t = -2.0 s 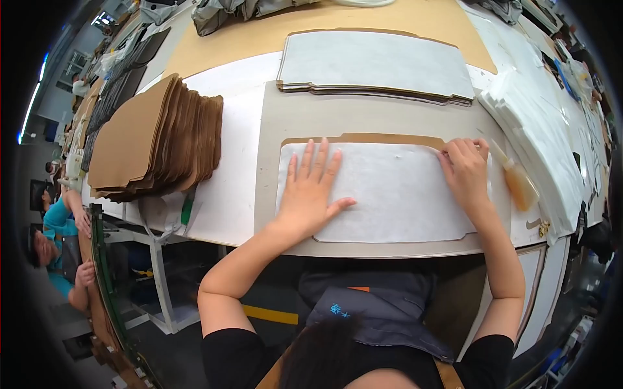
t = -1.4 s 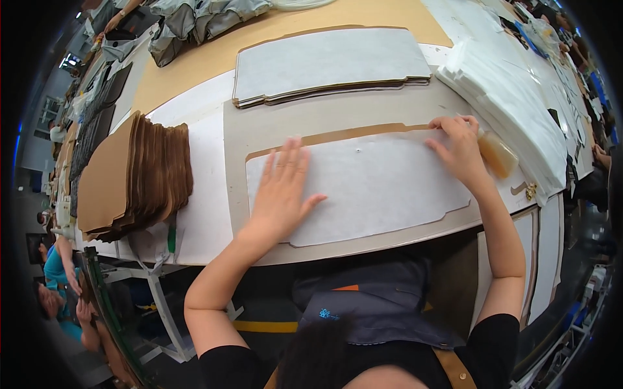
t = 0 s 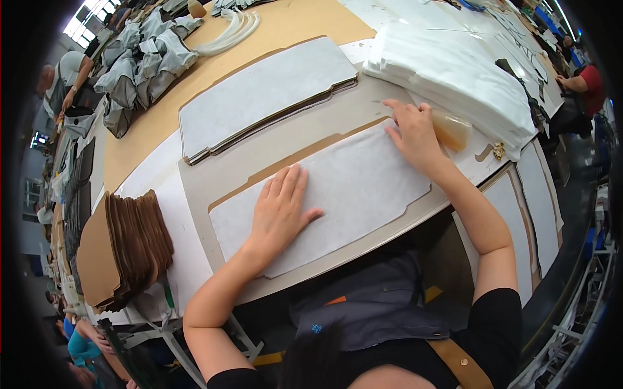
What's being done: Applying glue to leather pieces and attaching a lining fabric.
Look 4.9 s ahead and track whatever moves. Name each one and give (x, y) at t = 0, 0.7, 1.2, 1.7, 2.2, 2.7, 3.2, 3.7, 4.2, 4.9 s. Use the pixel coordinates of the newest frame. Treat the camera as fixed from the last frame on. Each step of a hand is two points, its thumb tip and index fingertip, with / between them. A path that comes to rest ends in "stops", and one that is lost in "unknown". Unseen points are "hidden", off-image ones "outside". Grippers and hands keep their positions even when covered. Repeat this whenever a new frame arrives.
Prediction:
left hand: (318, 211)/(304, 170) (362, 191)/(358, 145) (389, 167)/(387, 128) (396, 160)/(391, 124) (408, 167)/(395, 129) (430, 188)/(422, 148) (334, 207)/(318, 165) (312, 205)/(297, 165) (322, 266)/(297, 219) (318, 274)/(289, 227)
right hand: (392, 127)/(387, 103) (397, 185)/(394, 147) (404, 196)/(409, 153) (411, 212)/(421, 163) (408, 226)/(420, 171) (432, 216)/(452, 162) (363, 178)/(355, 138) (338, 193)/(323, 151) (380, 225)/(374, 170) (367, 266)/(349, 208)

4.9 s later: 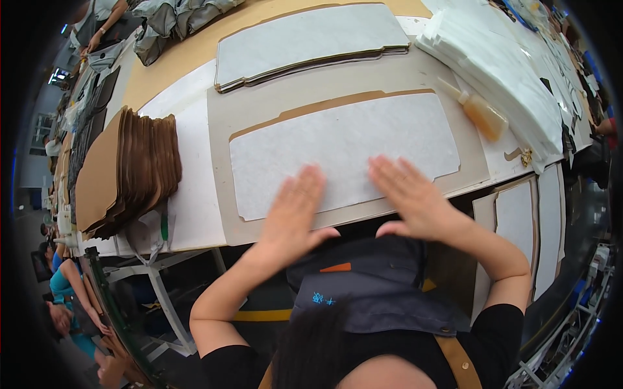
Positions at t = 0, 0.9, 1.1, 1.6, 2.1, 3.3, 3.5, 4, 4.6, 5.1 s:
brown leather panel with white lining: (345, 154) (345, 154) (345, 154) (345, 154) (337, 159) (324, 130) (336, 123) (374, 186) (357, 197) (403, 179)
left hand: (330, 228)/(311, 171) (243, 142)/(213, 116) (232, 130)/(206, 109) (229, 134)/(214, 116) (237, 139)/(237, 140) (192, 166)/(196, 166) (187, 160)/(191, 156) (231, 174)/(226, 167) (242, 202)/(245, 194) (217, 134)/(223, 126)
right hand: (382, 230)/(378, 164) (338, 102)/(335, 100) (333, 104)/(333, 103) (330, 101)/(334, 101) (367, 103)/(368, 92) (453, 130)/(451, 124) (476, 140)/(473, 131) (491, 194)/(500, 190) (461, 214)/(463, 205) (506, 204)/(504, 197)

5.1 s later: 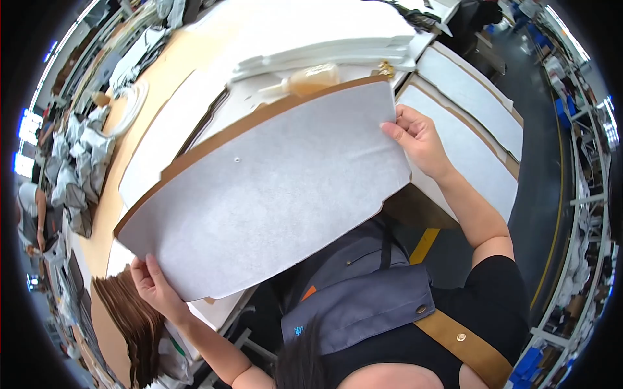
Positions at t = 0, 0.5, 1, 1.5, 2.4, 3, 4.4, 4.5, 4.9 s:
brown leather panel with white lining: (268, 194) (427, 127) (457, 162) (457, 159) (455, 155) (451, 143) stops
plastic squeeze bottle of amber glue: (311, 81) (311, 81) (311, 81) (311, 81) (311, 81) (311, 81) (330, 79) (326, 81) (323, 85)
left hand: (149, 257)/(150, 250) (320, 78)/(318, 60) (400, 106)/(397, 87) (395, 101)/(395, 86) (393, 121)/(396, 109) (179, 231)/(179, 231) (153, 246)/(156, 244) (151, 249)/(155, 247) (148, 253)/(153, 250)
right hand: (385, 127)/(379, 123) (512, 162)/(508, 158) (511, 203)/(516, 198) (512, 198)/(519, 190) (490, 183)/(500, 172) (380, 107)/(385, 91) (337, 72)/(343, 60) (331, 76)/(341, 59) (325, 80)/(337, 62)

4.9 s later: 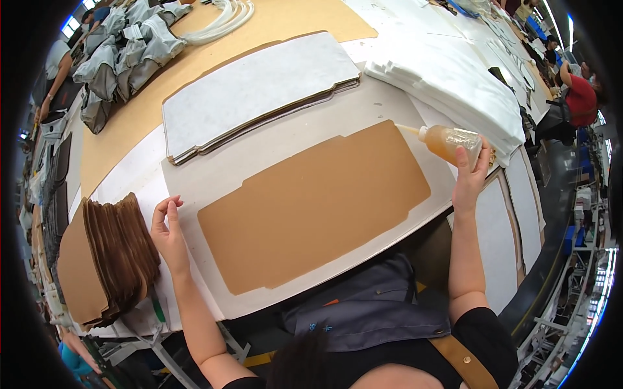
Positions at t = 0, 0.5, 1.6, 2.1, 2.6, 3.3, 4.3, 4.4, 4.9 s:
plastic squeeze bottle of amber glue: (452, 145) (449, 144) (425, 157) (382, 172) (325, 194) (257, 216) (236, 192) (236, 194) (257, 251)
right hand: (461, 146)/(473, 133) (459, 145)/(471, 132) (431, 162)/(450, 141) (384, 180)/(408, 148) (319, 211)/(342, 167) (256, 236)/(259, 193) (232, 203)/(232, 158) (233, 206)/(232, 161) (264, 267)/(247, 218)

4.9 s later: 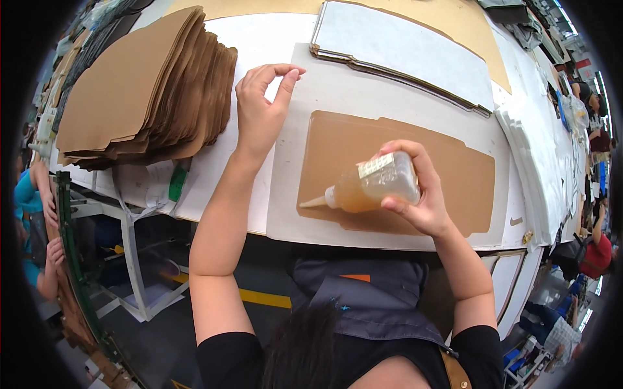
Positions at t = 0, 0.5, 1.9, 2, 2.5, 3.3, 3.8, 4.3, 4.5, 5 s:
plastic squeeze bottle of amber glue: (375, 185) (520, 154) (529, 192) (529, 198) (522, 239) (498, 269) (489, 273) (472, 275) (462, 275) (428, 269)
left hand: (296, 72)/(299, 75) (289, 73)/(284, 85) (263, 73)/(267, 69) (261, 73)/(267, 68) (258, 72)/(263, 66) (260, 71)/(266, 65) (263, 71)/(267, 65) (264, 70)/(269, 65) (265, 69)/(270, 65) (275, 71)/(280, 66)
right hand: (379, 203)/(386, 150) (545, 165)/(526, 140) (546, 194)/(545, 176) (545, 200)/(544, 183) (540, 247)/(532, 229) (507, 280)/(515, 277) (500, 286)/(510, 276) (479, 295)/(499, 275) (463, 299)/(492, 274) (417, 300)/(466, 266)

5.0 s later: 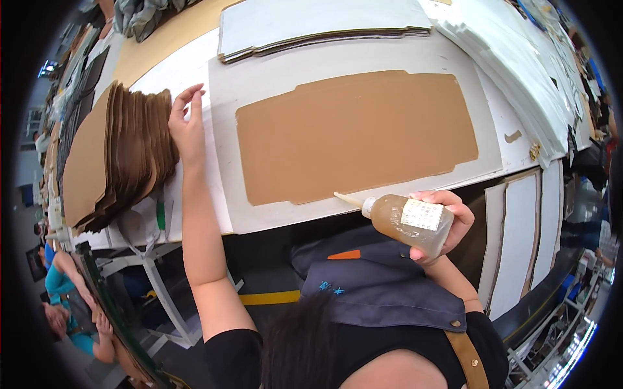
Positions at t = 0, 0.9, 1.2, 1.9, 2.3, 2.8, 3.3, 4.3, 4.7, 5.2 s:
plastic squeeze bottle of amber glue: (409, 221) (328, 218) (300, 203) (525, 138) (516, 125) (507, 116) stops
white lining fabric sheet: (511, 73) (511, 73) (511, 73) (511, 73) (511, 73) (511, 73) (508, 67) (511, 66) (514, 66) (536, 78)
left hand: (197, 93)/(201, 86) (199, 90)/(203, 84) (200, 87)/(204, 81) (197, 96)/(201, 89) (196, 96)/(200, 92) (198, 101)/(202, 96) (197, 103)/(201, 98) (473, 17)/(467, 7) (486, 24)/(469, 16) (518, 20)/(513, 4)
right hand: (399, 261)/(451, 206) (333, 260)/(370, 194) (317, 251)/(345, 163) (542, 149)/(523, 132) (530, 132)/(528, 123) (533, 89)/(537, 84) (505, 44)/(509, 46) (519, 48)/(516, 49) (531, 52)/(526, 52) (512, 33)/(521, 35)

